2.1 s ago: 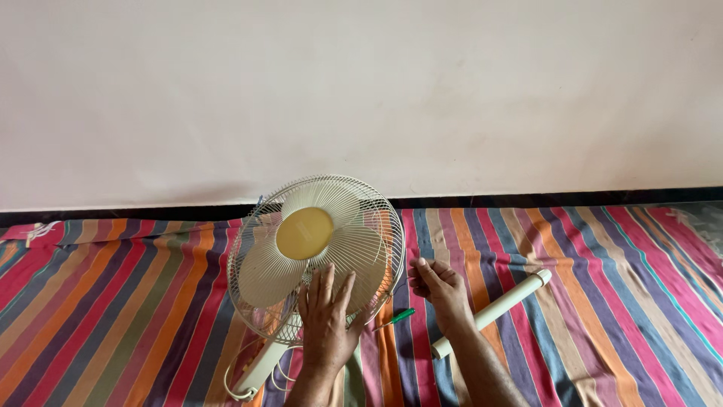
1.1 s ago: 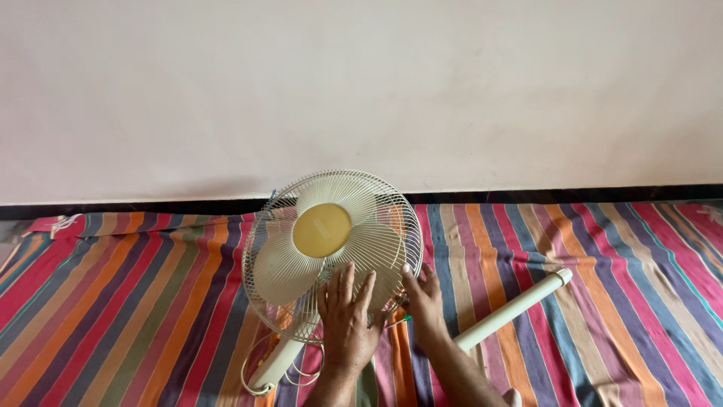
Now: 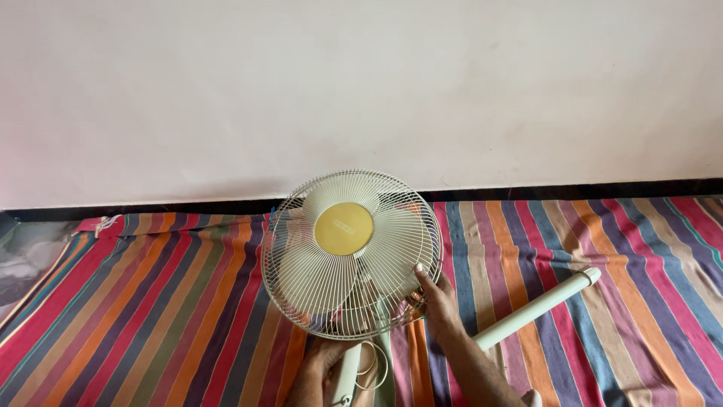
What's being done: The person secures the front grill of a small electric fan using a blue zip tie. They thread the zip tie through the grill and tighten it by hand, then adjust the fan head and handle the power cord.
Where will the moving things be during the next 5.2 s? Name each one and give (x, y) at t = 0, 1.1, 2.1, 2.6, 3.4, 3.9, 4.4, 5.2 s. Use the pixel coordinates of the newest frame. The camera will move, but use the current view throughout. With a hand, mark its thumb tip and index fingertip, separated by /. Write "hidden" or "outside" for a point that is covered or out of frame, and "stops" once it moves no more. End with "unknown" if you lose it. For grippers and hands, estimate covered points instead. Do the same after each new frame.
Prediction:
cream electric fan with wire grill: (351, 265) (351, 266) (363, 256) (385, 262) (380, 262) (380, 262) stops
white power cord with plug: (378, 364) (378, 364) (378, 364) (378, 364) (378, 364) (378, 364) (345, 303) (410, 402)
left hand: (368, 336)/(355, 315) (375, 322)/(371, 325) (365, 328)/(374, 339) (369, 345)/(385, 355) (376, 339)/(379, 341) (358, 332)/(355, 330) (369, 326)/(366, 329) (372, 326)/(384, 338)
right hand: (419, 269)/(421, 268) (408, 295)/(431, 277) (376, 335)/(380, 333) (377, 336)/(387, 340) (400, 327)/(398, 331) (380, 335)/(377, 327) (382, 332)/(381, 315) (435, 387)/(425, 383)

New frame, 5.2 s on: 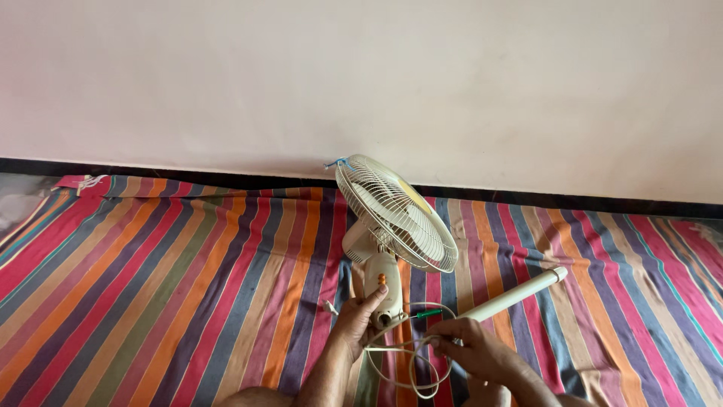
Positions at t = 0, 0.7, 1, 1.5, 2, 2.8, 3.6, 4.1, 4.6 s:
cream electric fan with wire grill: (390, 232) (394, 237) (400, 245) (402, 246) (399, 254) (417, 269) (417, 269) (417, 269) (409, 244)
white power cord with plug: (412, 350) (514, 341) (540, 367) (545, 364) (489, 347) (438, 377) (518, 312) (437, 202) (412, 189)
left hand: (383, 285)/(389, 300) (381, 303)/(386, 308) (387, 337)/(383, 330) (377, 364)/(367, 343) (370, 356)/(378, 353) (381, 347)/(391, 341) (466, 347)/(468, 338) (384, 264)/(390, 257) (348, 235)/(355, 229)
right hand: (434, 341)/(425, 338) (577, 289)/(559, 277) (611, 282)/(590, 265) (603, 265)/(580, 250) (539, 267)/(520, 260) (476, 303)/(459, 292) (601, 250)/(601, 236) (481, 245)/(475, 234) (406, 321)/(446, 262)

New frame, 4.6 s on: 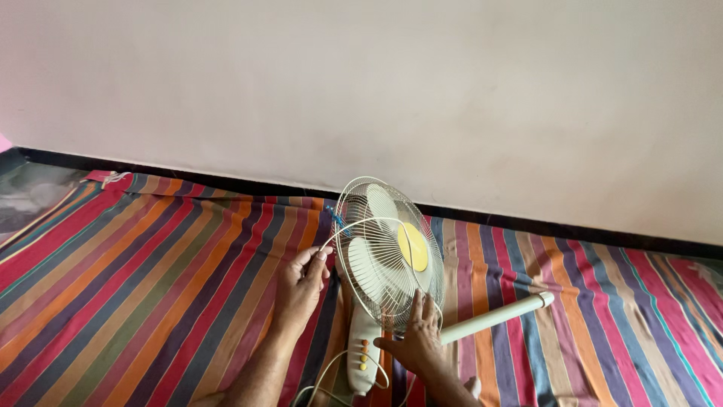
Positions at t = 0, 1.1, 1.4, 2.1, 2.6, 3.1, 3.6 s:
cream electric fan with wire grill: (384, 271) (357, 249) (359, 240) stops
white power cord with plug: (384, 220) (382, 233) (367, 239) (395, 262) (381, 260) (373, 253) (372, 250)
left hand: (323, 256)/(332, 251) (347, 267)/(358, 262) (331, 264)/(346, 256) (352, 288)/(351, 273) (342, 281)/(337, 267) (348, 296)/(344, 286) (353, 304)/(353, 295)
right hand: (378, 346)/(424, 293) (335, 342)/(367, 299) (353, 301)/(353, 300) (374, 285)/(368, 278) (360, 295)/(357, 298) (358, 295)/(358, 286) (364, 304)/(364, 296)

